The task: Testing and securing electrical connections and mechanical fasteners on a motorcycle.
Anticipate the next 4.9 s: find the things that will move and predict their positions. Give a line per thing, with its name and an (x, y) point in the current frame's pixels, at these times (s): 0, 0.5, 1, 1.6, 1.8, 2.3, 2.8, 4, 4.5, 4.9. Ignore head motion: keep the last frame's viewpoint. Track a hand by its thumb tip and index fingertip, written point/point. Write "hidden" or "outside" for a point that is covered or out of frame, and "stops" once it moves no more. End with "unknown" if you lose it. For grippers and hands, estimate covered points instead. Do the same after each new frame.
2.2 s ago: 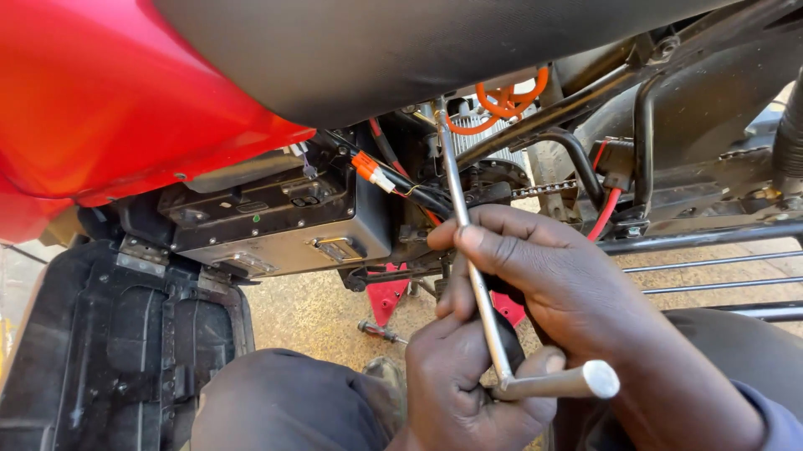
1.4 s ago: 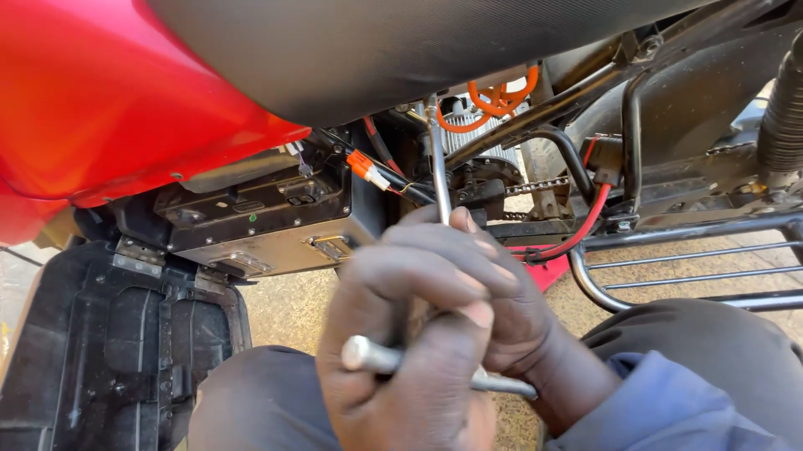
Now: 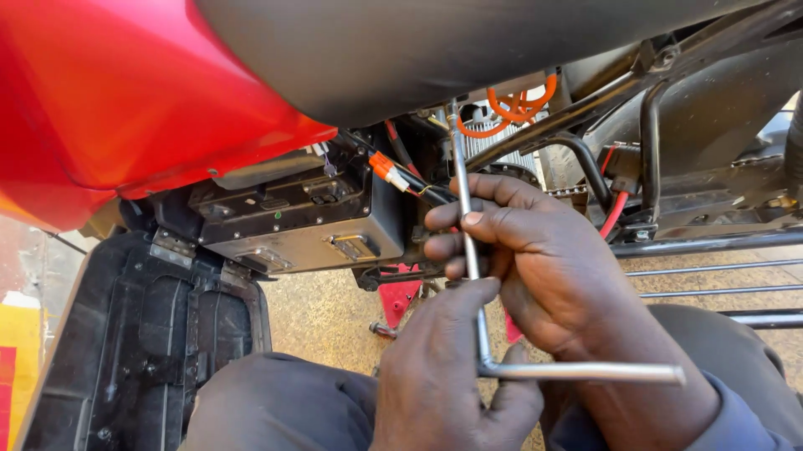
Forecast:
steel T-handle socket wrench: (474, 278) (449, 278) (442, 276) (447, 275) (445, 277) (426, 273) (425, 276) (407, 273) (413, 275) (421, 275)
left hand: (516, 366)/(495, 281) (356, 335)/(335, 297) (504, 382)/(491, 352) (368, 368)/(339, 291) (451, 410)/(459, 358) (473, 416)/(461, 380) (476, 418)/(464, 351) (379, 367)/(473, 328) (369, 382)/(367, 322) (349, 389)/(445, 351)
right hand: (469, 223)/(459, 192) (443, 217)/(423, 237) (436, 212)/(430, 235) (438, 208)/(426, 235) (439, 195)/(422, 222) (425, 199)/(413, 223) (426, 188)/(416, 215) (430, 209)/(398, 207) (424, 209)/(420, 212) (439, 217)/(403, 210)

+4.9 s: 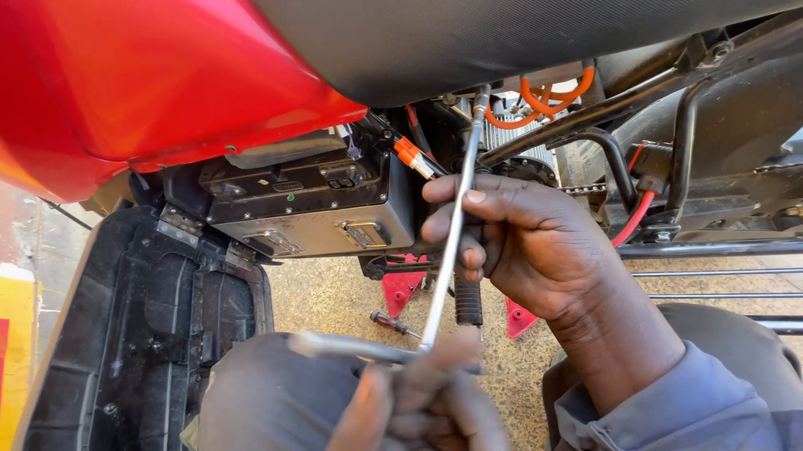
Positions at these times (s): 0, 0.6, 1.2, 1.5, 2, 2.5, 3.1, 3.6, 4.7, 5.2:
steel T-handle socket wrench: (448, 263) (446, 267) (450, 267) (460, 269) (454, 266) (459, 299) (413, 359) (410, 370) (407, 362) (398, 383)
left hand: (371, 376)/(469, 342) (442, 347)/(504, 345) (430, 346)/(432, 350) (429, 338)/(513, 400) (423, 342)/(490, 381) (421, 400)/(478, 419) (359, 368)/(376, 356) (403, 372)/(420, 367) (406, 375)/(406, 372) (407, 379)/(415, 390)
right hand: (471, 204)/(430, 196) (445, 194)/(450, 202) (458, 191)/(444, 193) (476, 191)/(433, 194) (485, 90)/(448, 93) (490, 87)/(460, 99) (506, 166)/(472, 173) (526, 360)/(514, 340) (527, 352)/(529, 351) (449, 269)/(434, 162)

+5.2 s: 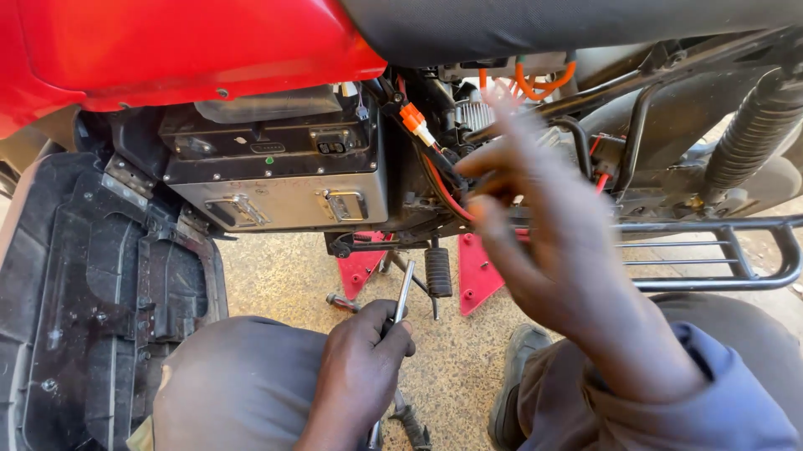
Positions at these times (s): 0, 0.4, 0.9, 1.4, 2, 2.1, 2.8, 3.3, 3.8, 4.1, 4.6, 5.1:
steel T-handle socket wrench: (394, 332) (401, 314) (405, 308) (406, 309) (391, 311) (398, 308) (379, 305) (508, 252) (496, 223) (499, 228) (507, 230) (456, 247)
white wire connector plug: (425, 134) (425, 134) (425, 134) (425, 134) (425, 134) (419, 137) (424, 211) hidden hidden hidden (402, 196) (403, 207)
left hand: (404, 327)/(409, 338) (410, 322)/(411, 328) (411, 319)/(412, 326) (411, 319)/(411, 321) (396, 318)/(395, 322) (403, 317)/(404, 311) (342, 298)/(352, 292) (443, 182)/(464, 165) (445, 192)/(448, 186) (447, 194)/(448, 187) (412, 159)/(388, 127) (419, 172)/(395, 124)
right hand: (482, 201)/(491, 98) (531, 164)/(609, 61) (530, 161)/(593, 62) (481, 187)/(449, 163) (436, 139)/(441, 70) (428, 164)/(449, 108) (436, 334)/(394, 279) (459, 228)/(464, 229) (460, 202)/(454, 204) (462, 201)/(457, 206) (467, 200)/(466, 209) (425, 223)/(425, 233)

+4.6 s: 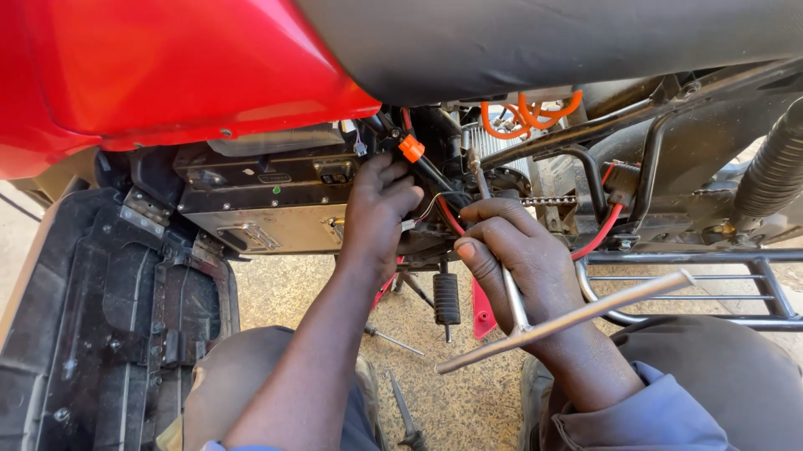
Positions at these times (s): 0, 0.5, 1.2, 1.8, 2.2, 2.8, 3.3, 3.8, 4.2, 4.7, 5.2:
steel T-handle socket wrench: (506, 273) (455, 287) (444, 290) (466, 274) (479, 264) (479, 259) (487, 256) (491, 260) (488, 262) (491, 260) (490, 255)
left hand: (416, 190)/(393, 156) (422, 203)/(399, 152) (426, 205)/(419, 150) (426, 208)/(413, 152) (427, 206)/(400, 153) (429, 205)/(399, 152) stops
right hand: (463, 243)/(464, 248) (422, 263)/(424, 270) (410, 270)/(418, 273) (433, 247)/(436, 254) (446, 230)/(448, 248) (447, 224)/(446, 243) (457, 223)/(451, 242) (460, 224)/(453, 241) (456, 227)/(451, 245) (458, 222)/(453, 239) (457, 219)/(450, 236)

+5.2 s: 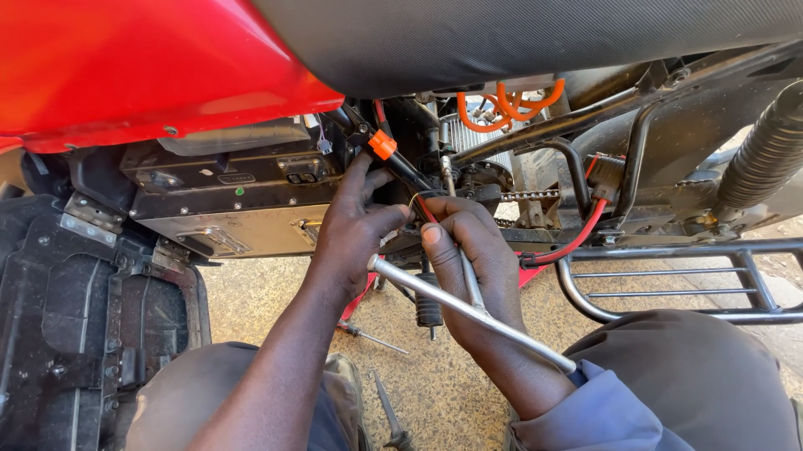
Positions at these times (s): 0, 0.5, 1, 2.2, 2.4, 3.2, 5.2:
steel T-handle socket wrench: (465, 261) (461, 264) (454, 266) (462, 264) (463, 261) (463, 261) (512, 238)
white wire connector plug: (389, 237) (390, 236) (390, 237) hidden hidden hidden (355, 219)
right hand: (429, 222)/(423, 240) (424, 226)/(423, 243) (419, 229)/(420, 246) (425, 225)/(421, 242) (423, 227)/(425, 243) (426, 225)/(426, 243) (481, 206)/(465, 201)

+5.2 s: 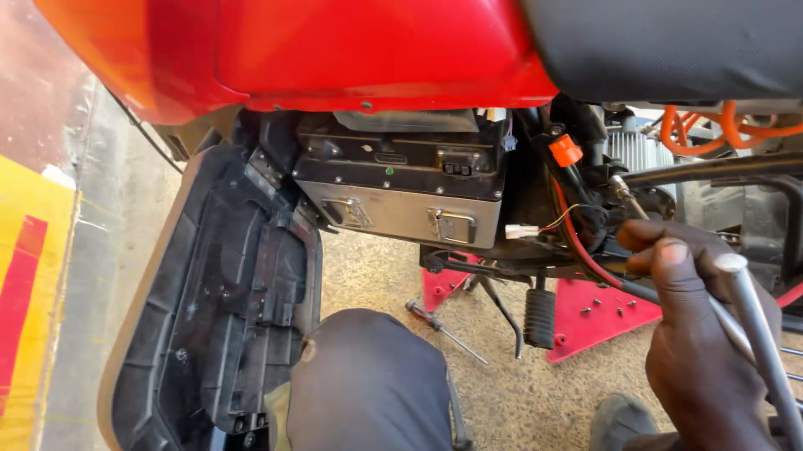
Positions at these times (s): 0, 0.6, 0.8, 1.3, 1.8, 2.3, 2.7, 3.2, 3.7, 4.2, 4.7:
steel T-handle socket wrench: (703, 288) (664, 258) (664, 259) (690, 297) (669, 322) (639, 325) (635, 326) (630, 325) (627, 324) (695, 290) (709, 317)
white wire connector plug: (521, 232) (521, 232) (521, 232) (515, 233) (510, 234) hidden hidden hidden hidden (501, 240) hidden
right hand: (669, 242)/(640, 231) (651, 243)/(623, 227) (651, 247)/(622, 230) (663, 263)/(622, 274) (629, 271)/(594, 284) (595, 277)/(572, 290) (589, 278)/(570, 290) (585, 279)/(570, 292) (585, 279)/(568, 287) (666, 257)/(638, 261) (670, 248)/(636, 248)

